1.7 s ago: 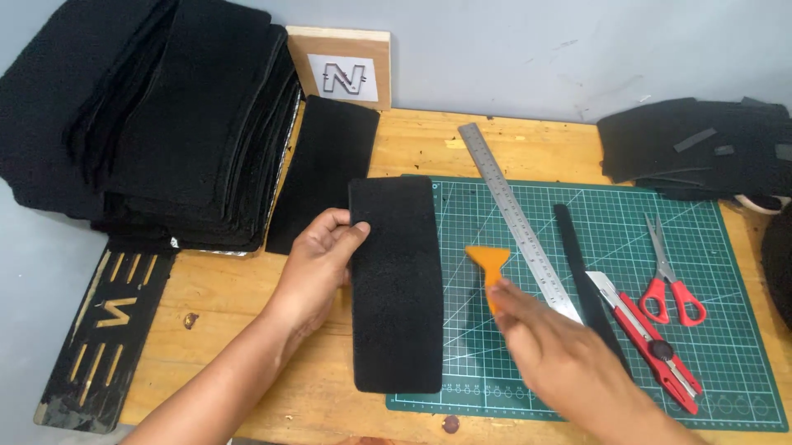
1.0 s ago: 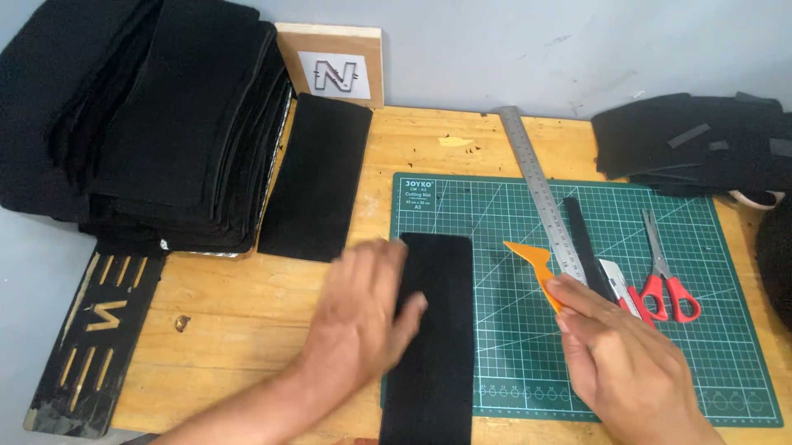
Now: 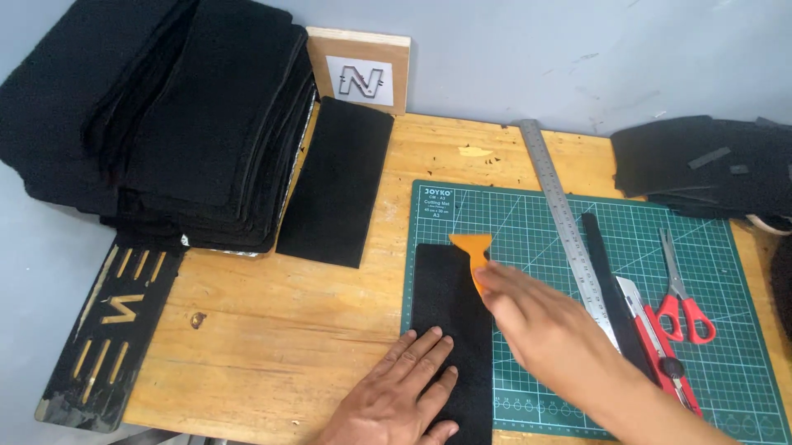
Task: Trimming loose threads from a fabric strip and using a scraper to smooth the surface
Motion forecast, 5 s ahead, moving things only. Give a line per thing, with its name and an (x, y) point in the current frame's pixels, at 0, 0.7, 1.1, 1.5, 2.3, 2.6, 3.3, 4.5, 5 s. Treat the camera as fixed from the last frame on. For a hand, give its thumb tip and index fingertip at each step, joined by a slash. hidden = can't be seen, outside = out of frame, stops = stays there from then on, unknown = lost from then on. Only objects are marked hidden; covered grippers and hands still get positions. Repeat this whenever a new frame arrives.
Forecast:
black rectangular fabric strip: (454, 346) (459, 342) (466, 337) (467, 333) (470, 321) (466, 331) (470, 288) (468, 286) (462, 283)
orange plastic scraper: (476, 258) (433, 242) (526, 200) (514, 257) (432, 316) (430, 221) (485, 333) (466, 359) (448, 338)
left hand: (458, 427)/(453, 369) (460, 423)/(458, 368) (469, 407)/(472, 350) (473, 434)/(469, 371) (470, 434)/(459, 387) (469, 428)/(461, 380) (468, 443)/(453, 371) stops
right hand: (500, 312)/(487, 292) (447, 269)/(444, 263) (541, 214)/(549, 206) (522, 301)/(519, 290) (457, 402)/(430, 355) (438, 276)/(423, 257) (500, 390)/(484, 362) (475, 411)/(456, 365) (487, 382)/(438, 343)

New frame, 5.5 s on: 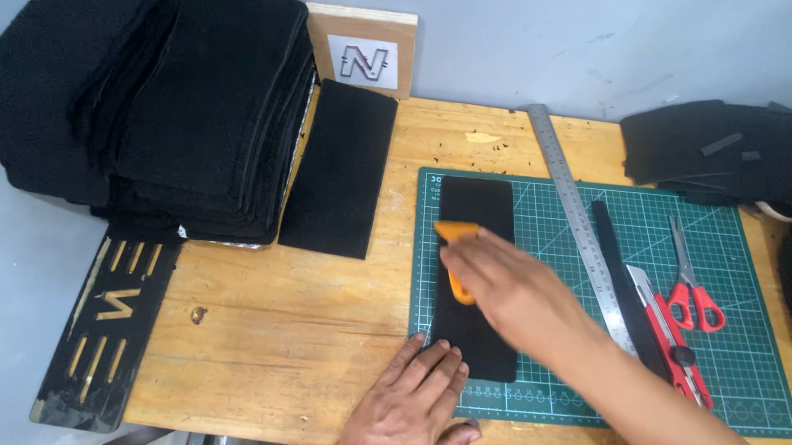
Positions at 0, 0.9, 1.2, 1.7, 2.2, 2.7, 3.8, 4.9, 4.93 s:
orange plastic scraper: (458, 253) (462, 263) (462, 202) (465, 204) (475, 267) (484, 293) (486, 242) (460, 195) (461, 200)
right hand: (465, 285)/(443, 258) (484, 298)/(446, 270) (475, 225)/(451, 200) (476, 239)/(452, 214) (492, 305)/(461, 277) (502, 333)/(472, 297) (503, 270)/(475, 248) (470, 226)/(448, 200) (469, 233)/(448, 208)

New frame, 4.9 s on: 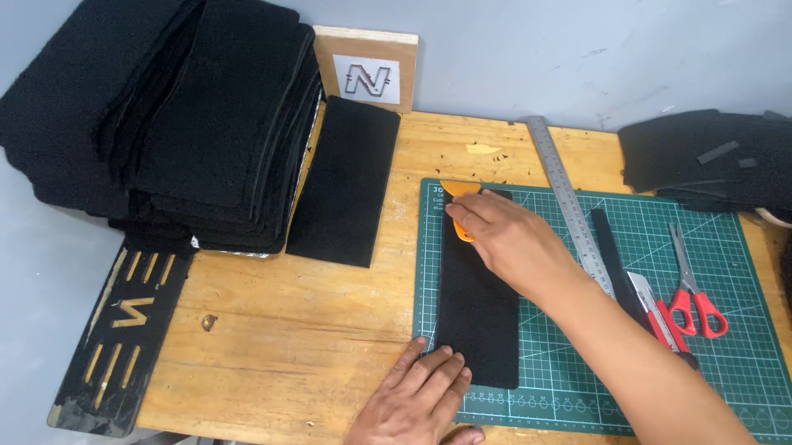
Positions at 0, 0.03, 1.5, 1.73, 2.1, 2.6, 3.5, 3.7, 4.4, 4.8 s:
orange plastic scraper: (460, 203) (462, 207) (469, 208) (480, 308) (500, 203) (479, 242) (467, 237) (484, 300) (506, 310) (501, 327)
left hand: (486, 434)/(468, 370) (486, 434)/(468, 370) (487, 431)/(469, 370) (484, 433)/(467, 368) (485, 432)/(468, 370) (486, 433)/(467, 369) (485, 433)/(467, 369) (488, 432)/(468, 369) (486, 436)/(469, 371) (490, 410)/(476, 338)
right hand: (471, 232)/(449, 207) (470, 239)/(449, 215) (485, 234)/(459, 208) (494, 342)/(468, 305) (502, 231)/(489, 205) (492, 280)/(465, 253) (474, 266)/(453, 239) (510, 340)/(472, 306) (535, 352)/(498, 316) (518, 359)/(490, 322)

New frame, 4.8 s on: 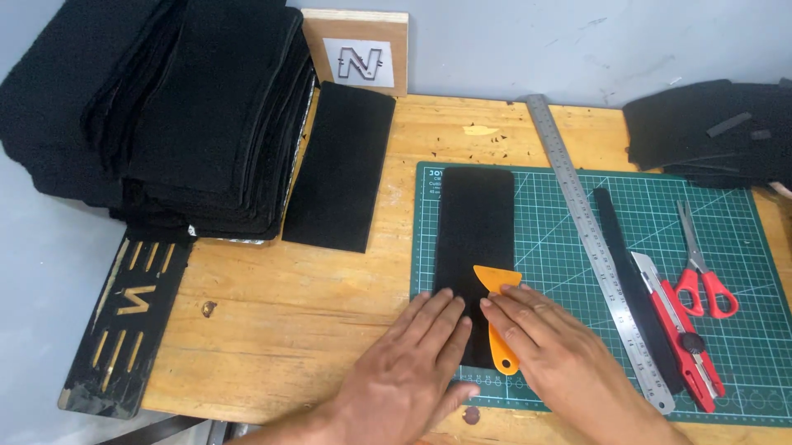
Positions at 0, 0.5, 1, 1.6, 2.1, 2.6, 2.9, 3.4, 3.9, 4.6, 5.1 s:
orange plastic scraper: (496, 309) (495, 313) (489, 266) (471, 268) (467, 237) (455, 220) (453, 226) (459, 245) (459, 251) (489, 236) (503, 245)
left hand: (482, 391)/(470, 320) (484, 366)/(478, 320) (485, 364)/(476, 323) (485, 368)/(478, 312) (487, 367)/(482, 314) (486, 361)/(482, 314) (477, 358)/(483, 317) (479, 357)/(484, 317) (483, 352)/(480, 314) (485, 355)/(483, 314) (487, 361)/(483, 314)
right hand: (514, 341)/(485, 304) (520, 339)/(489, 302) (519, 296)/(478, 255) (495, 285)/(458, 262) (487, 253)/(453, 230) (473, 233)/(441, 214) (480, 237)/(441, 216) (490, 262)/(445, 236) (490, 269)/(447, 238) (528, 258)/(478, 225) (545, 272)/(496, 230)

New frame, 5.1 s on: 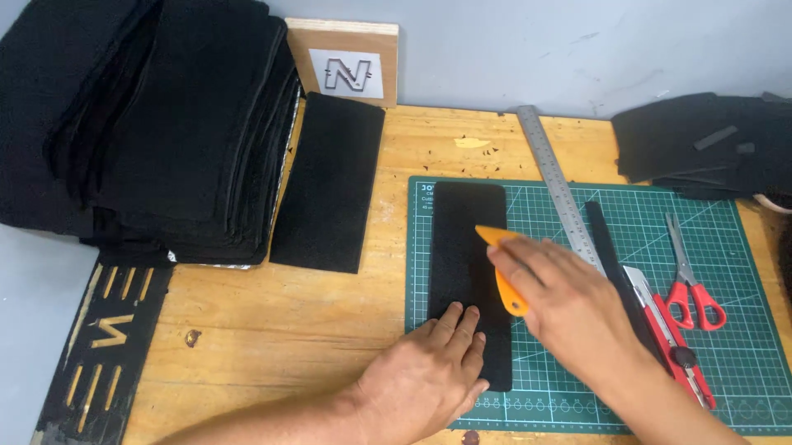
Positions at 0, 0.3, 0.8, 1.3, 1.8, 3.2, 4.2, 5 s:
black rectangular fabric strip: (470, 286) (471, 284) (468, 292) (466, 290) (471, 292) (457, 280) stops
orange plastic scraper: (501, 266) (503, 251) (558, 254) (560, 254) (573, 248) (561, 251) (478, 309) (476, 244)
left hand: (488, 386)/(482, 335) (489, 385)/(480, 335) (477, 332)/(483, 297) (463, 320)/(462, 285) (470, 324)/(464, 273) (477, 361)/(474, 304) (483, 374)/(475, 327) (482, 375)/(478, 327)
right hand: (543, 292)/(494, 251) (536, 276)/(493, 236) (555, 261)/(548, 234) (556, 266)/(550, 236) (571, 258)/(565, 229) (559, 261)/(550, 234) (502, 323)/(469, 295) (514, 253)/(466, 228)

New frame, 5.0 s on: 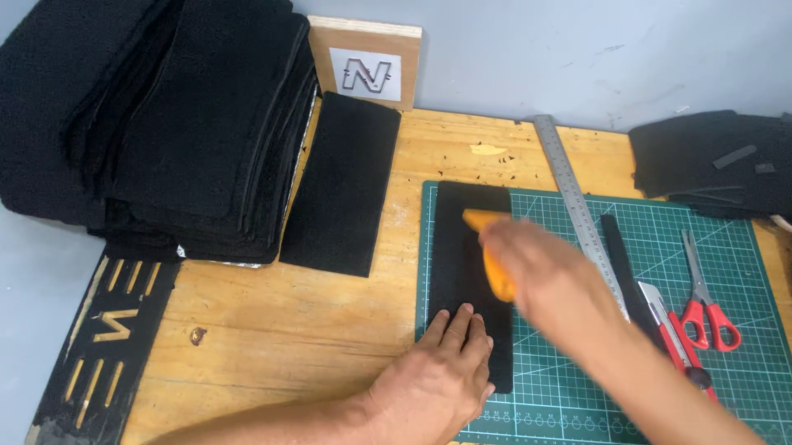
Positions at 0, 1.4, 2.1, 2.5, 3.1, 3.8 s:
orange plastic scraper: (493, 252) (457, 279) (459, 272) (457, 233) (476, 288) (503, 226)
left hand: (494, 387)/(490, 337) (494, 383)/(482, 355) stops
right hand: (532, 263)/(484, 236) (476, 303)/(447, 266) (482, 292)/(449, 260) (490, 235)/(450, 218) (503, 300)/(470, 272) (547, 254)/(500, 214)

